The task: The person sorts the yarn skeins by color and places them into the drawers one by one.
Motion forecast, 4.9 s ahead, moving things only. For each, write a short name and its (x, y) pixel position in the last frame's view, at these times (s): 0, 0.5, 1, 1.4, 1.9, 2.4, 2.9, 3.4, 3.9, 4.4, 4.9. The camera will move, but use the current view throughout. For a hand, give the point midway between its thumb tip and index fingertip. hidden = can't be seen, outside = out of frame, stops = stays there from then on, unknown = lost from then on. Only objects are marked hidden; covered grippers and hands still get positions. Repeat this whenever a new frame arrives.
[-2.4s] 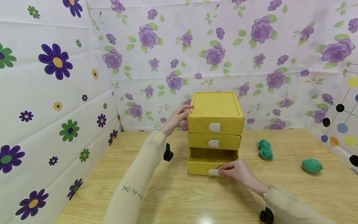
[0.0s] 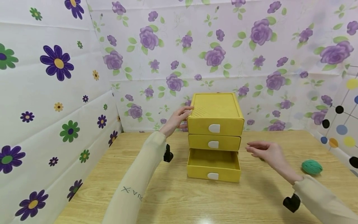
loosely wound green yarn skein: (265, 151) (265, 151) (265, 151) (265, 151) (265, 150) (265, 150) (266, 148) (263, 147) (263, 153) (259, 155) (245, 155)
right hand: (244, 146) (254, 142) (256, 142) (256, 142) (258, 145) (260, 147) (263, 145) (260, 144) (262, 148) (258, 150) (245, 151)

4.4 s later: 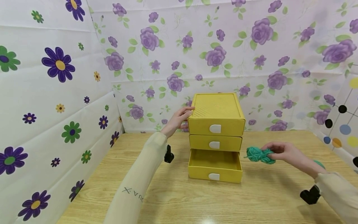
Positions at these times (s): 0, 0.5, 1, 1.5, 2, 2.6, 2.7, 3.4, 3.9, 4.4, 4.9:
loosely wound green yarn skein: (261, 155) (246, 156) (227, 155) (214, 156) (207, 155) (209, 162) stops
right hand: (260, 150) (246, 151) (228, 152) (214, 152) (207, 152) (206, 152) (206, 152) (222, 150) (241, 149) (258, 145) (275, 142)

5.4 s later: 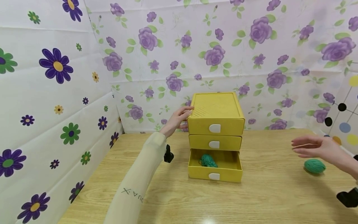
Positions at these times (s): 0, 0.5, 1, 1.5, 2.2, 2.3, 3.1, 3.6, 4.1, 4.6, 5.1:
oval green yarn ball: (314, 166) (314, 166) (314, 166) (314, 166) (312, 166) (311, 165) (291, 159) (276, 156) (262, 154) (253, 154) (242, 153)
right hand: (288, 144) (298, 147) (306, 156) (305, 160) (305, 162) (304, 161) (285, 155) (272, 152) (259, 151) (250, 150) (240, 150)

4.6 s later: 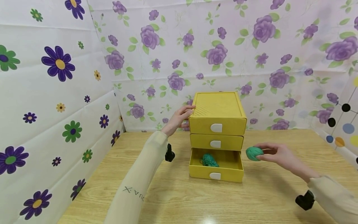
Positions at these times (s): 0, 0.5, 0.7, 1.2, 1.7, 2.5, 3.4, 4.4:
yellow drawer with white handle: (216, 167) (216, 167) (216, 167) (216, 167) (216, 167) (216, 167) (216, 167) (215, 159)
oval green yarn ball: (255, 154) (244, 153) (240, 154) (234, 156) (229, 166) (229, 166) (229, 166) hidden
right hand: (252, 150) (242, 150) (237, 151) (232, 153) (234, 152) (223, 168) (217, 173) (216, 163)

